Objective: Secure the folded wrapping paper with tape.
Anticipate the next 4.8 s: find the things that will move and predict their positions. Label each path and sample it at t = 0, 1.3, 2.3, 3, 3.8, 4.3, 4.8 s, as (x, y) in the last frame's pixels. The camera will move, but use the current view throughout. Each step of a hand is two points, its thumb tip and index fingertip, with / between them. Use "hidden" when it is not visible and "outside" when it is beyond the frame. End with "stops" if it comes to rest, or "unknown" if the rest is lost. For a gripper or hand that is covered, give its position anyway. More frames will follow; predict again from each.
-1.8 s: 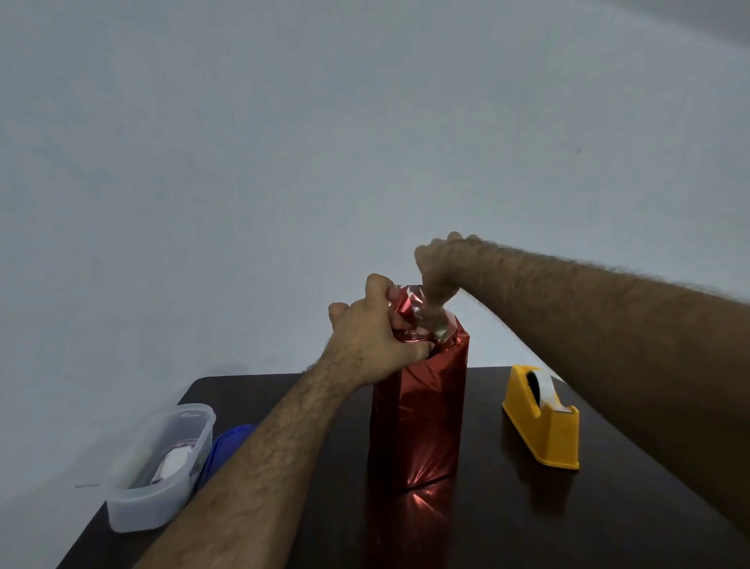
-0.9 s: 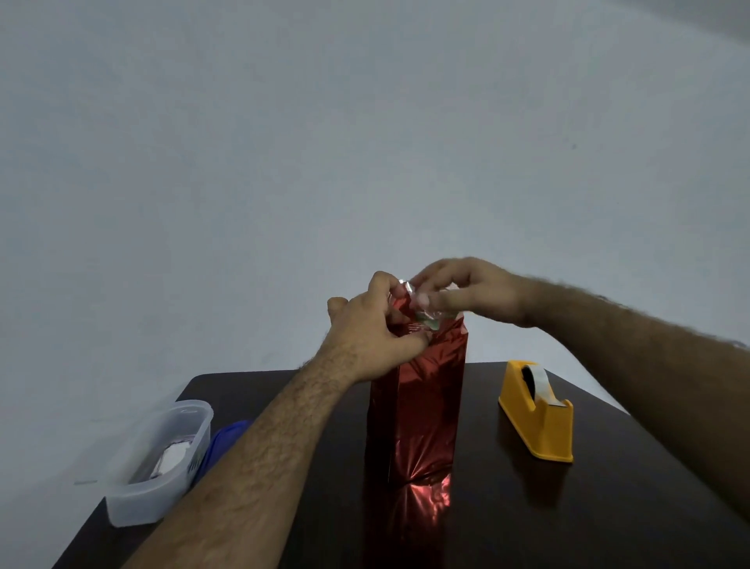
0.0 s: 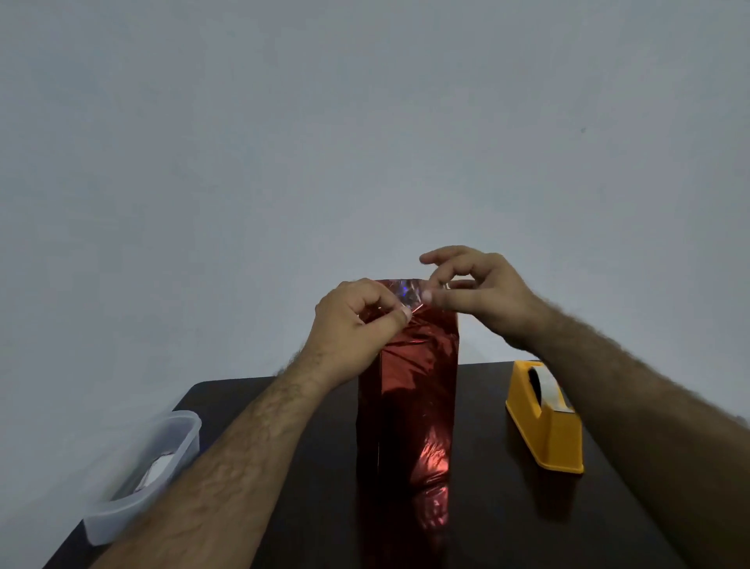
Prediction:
box wrapped in red foil paper: (408, 389) (416, 402) (411, 394) (406, 395) (414, 405) stops
left hand: (408, 309)/(401, 317) (442, 382)/(426, 372) (392, 321)/(417, 324) (396, 313)/(369, 266) (436, 358)/(446, 330) (431, 351)/(432, 290) (421, 341)/(419, 330)
right hand: (423, 300)/(426, 293) (422, 329)/(407, 320) (439, 321)/(418, 306) (407, 365)/(417, 319) (460, 320)/(416, 317) (452, 324)/(427, 311) (447, 319)/(413, 321)

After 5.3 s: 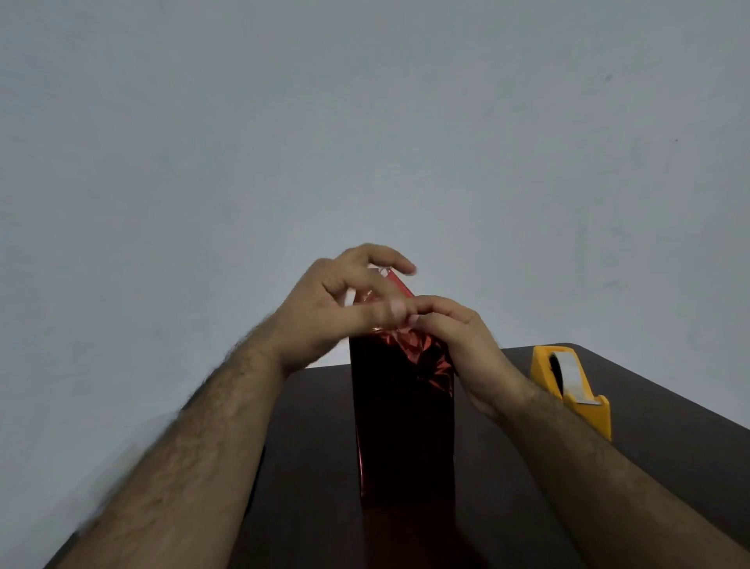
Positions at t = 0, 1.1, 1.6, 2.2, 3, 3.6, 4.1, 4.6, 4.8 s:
box wrapped in red foil paper: (404, 395) (402, 396) (398, 397) (394, 404) (396, 402) (394, 401) stops
left hand: (401, 308)/(404, 308) (408, 325)/(399, 302) (365, 297)/(358, 298) (397, 358)/(395, 341) (387, 332)/(394, 312) (399, 337)/(403, 303) (373, 314)/(383, 305) (369, 298)/(384, 285) (395, 339)/(400, 312)
right hand: (413, 319)/(399, 309) (435, 298)/(432, 279) (412, 312)/(401, 311) (404, 322)/(391, 307) (400, 326)/(387, 306) (396, 348)/(395, 301) (396, 339)/(395, 291) (390, 354)/(387, 315) (391, 353)/(387, 316)

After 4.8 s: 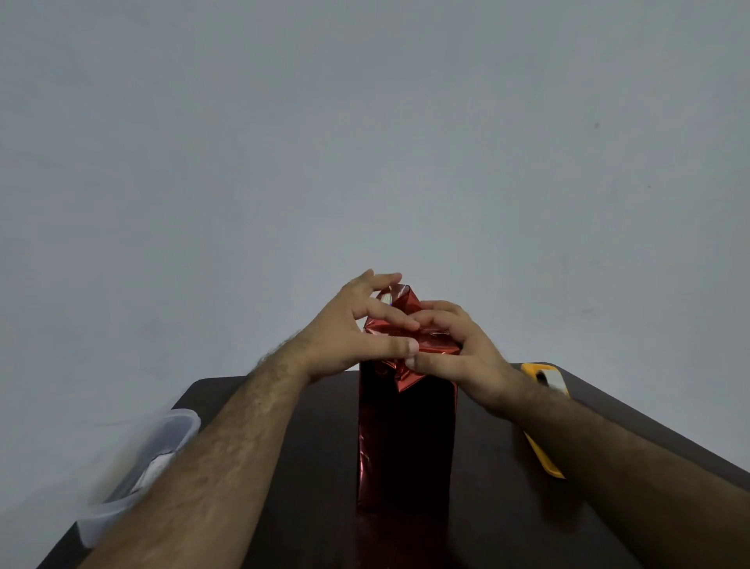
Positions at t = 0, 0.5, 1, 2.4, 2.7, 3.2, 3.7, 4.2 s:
box wrapped in red foil paper: (405, 406) (405, 405) (419, 408) (426, 412) stops
piece of clear tape: hidden hidden hidden (588, 421) (583, 427) (579, 433) (560, 438) (429, 324)
left hand: (415, 349)/(420, 324) (414, 355)/(418, 319) (433, 354)/(428, 322) stops
right hand: (408, 361)/(404, 327) (414, 367)/(414, 303) (544, 357)/(559, 367) (605, 416)/(615, 413) (579, 446)/(586, 445) (577, 436)/(595, 448) (558, 435)/(556, 460) (430, 317)/(431, 321)

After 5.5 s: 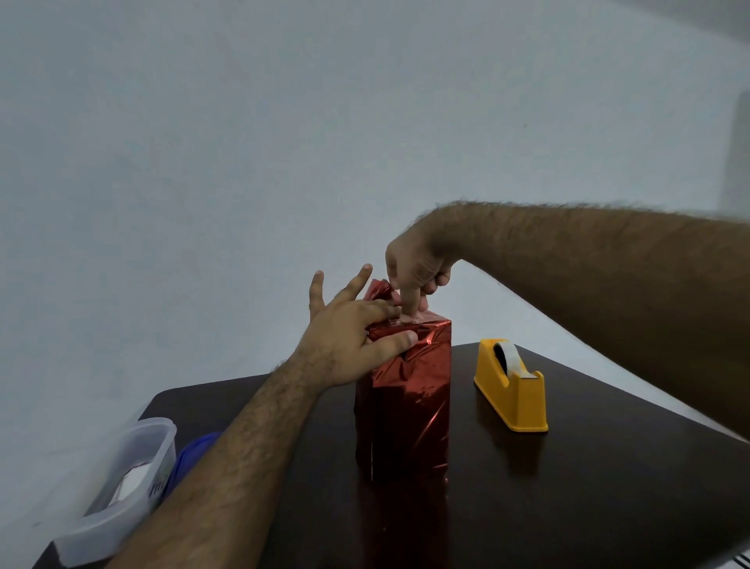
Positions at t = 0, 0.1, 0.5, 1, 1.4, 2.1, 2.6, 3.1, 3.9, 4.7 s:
box wrapped in red foil paper: (404, 387) (403, 388) (403, 386) (404, 381) (405, 375) (395, 379) (396, 380) (392, 381) (367, 357) (367, 364)
left hand: (411, 329)/(409, 304) (410, 330)/(406, 305) (410, 328)/(400, 304) (403, 322)/(398, 293) (393, 318)/(391, 320) (387, 293)/(387, 307) (345, 286)/(343, 287) (449, 288)/(383, 271) (360, 314)/(337, 250) (359, 297)/(340, 302)

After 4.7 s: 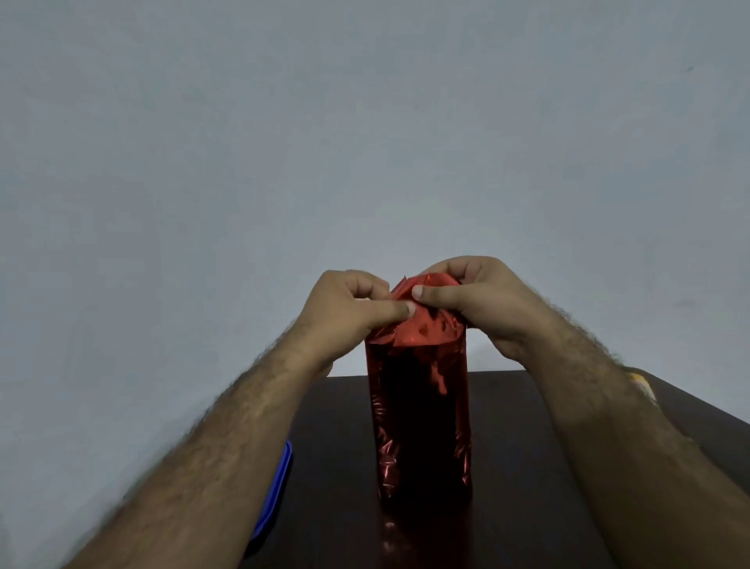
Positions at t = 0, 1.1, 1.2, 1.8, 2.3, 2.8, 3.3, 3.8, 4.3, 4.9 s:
left hand: (412, 310)/(389, 315) (413, 302)/(400, 279) (412, 302)/(400, 276) (413, 301)/(393, 276) (413, 306)/(413, 278) (409, 296)/(408, 278) (409, 294)/(408, 278) (404, 296)/(406, 280) (403, 285)/(395, 260) (402, 284)/(404, 259)
right hand: (414, 295)/(416, 288) (423, 318)/(433, 302) (425, 320)/(426, 309) (432, 304)/(426, 303) (445, 310)/(427, 286) (453, 297)/(447, 271) (433, 275)/(442, 281) (415, 306)/(414, 286) (431, 304)/(425, 283) (434, 280)/(428, 294)

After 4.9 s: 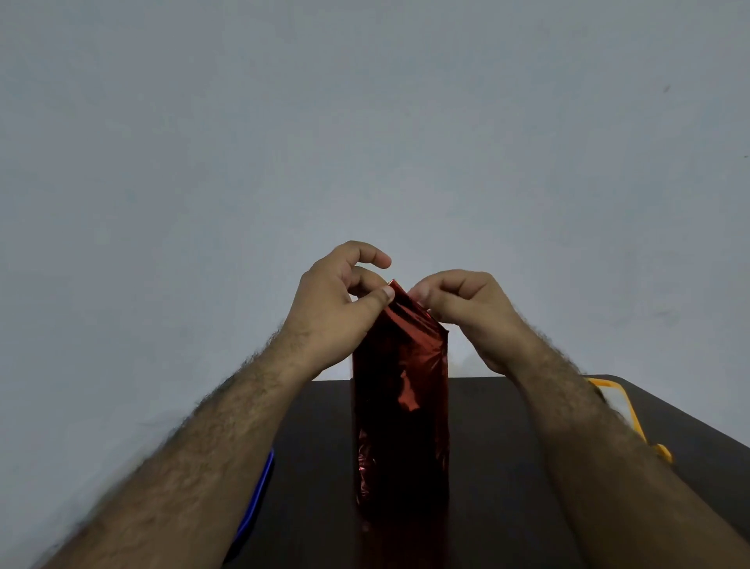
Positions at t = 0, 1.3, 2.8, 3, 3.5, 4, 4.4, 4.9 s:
left hand: (386, 289)/(389, 264) (383, 310)/(384, 298) (384, 295)/(388, 303) (376, 292)/(383, 304) (379, 284)/(385, 286) (391, 295)/(383, 287) (388, 299)/(387, 295) (392, 313)/(394, 295)
right hand: (418, 286)/(413, 300) (403, 308)/(401, 310) (430, 267)/(434, 297) (403, 308)/(418, 317) (415, 322)/(401, 309) (416, 324)/(400, 312) (392, 305)/(403, 293) (401, 330)/(415, 295)

